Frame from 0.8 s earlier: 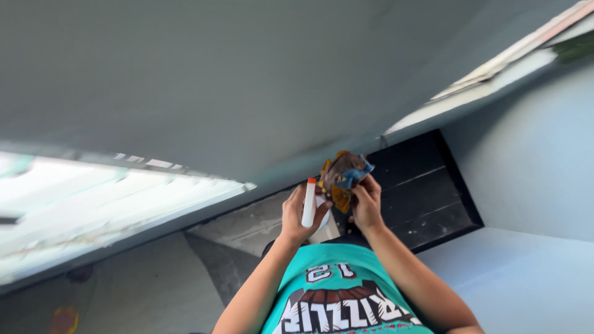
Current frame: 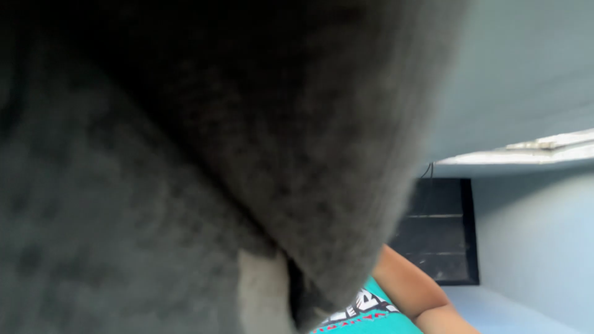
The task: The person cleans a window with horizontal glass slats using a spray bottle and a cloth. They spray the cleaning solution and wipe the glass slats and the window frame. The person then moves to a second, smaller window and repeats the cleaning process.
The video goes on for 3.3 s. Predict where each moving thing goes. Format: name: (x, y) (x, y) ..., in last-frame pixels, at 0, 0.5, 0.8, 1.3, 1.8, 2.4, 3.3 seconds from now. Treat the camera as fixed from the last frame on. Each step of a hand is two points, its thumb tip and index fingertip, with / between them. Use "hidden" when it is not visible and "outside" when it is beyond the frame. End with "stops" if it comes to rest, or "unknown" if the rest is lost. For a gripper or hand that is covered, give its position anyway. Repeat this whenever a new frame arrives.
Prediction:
white spray bottle with orange nozzle: (317, 209) (274, 210) (266, 221) (219, 207) (136, 202) (132, 213) (143, 220)
multicolored cleaning cloth: (356, 183) (319, 181) (308, 194) (268, 194) (195, 187) (165, 188) (161, 189)
left hand: (298, 196)/(284, 183) (292, 199)/(284, 186) (281, 215)/(272, 202) (234, 204)/(226, 193) (151, 198)/(144, 190) (143, 209)/(139, 202) (151, 217)/(147, 209)
right hand: (324, 199)/(316, 186) (322, 191)/(322, 179) (313, 203)/(310, 193) (276, 202)/(270, 195) (200, 193)/(196, 185) (171, 193)/(165, 188) (168, 191)/(163, 186)

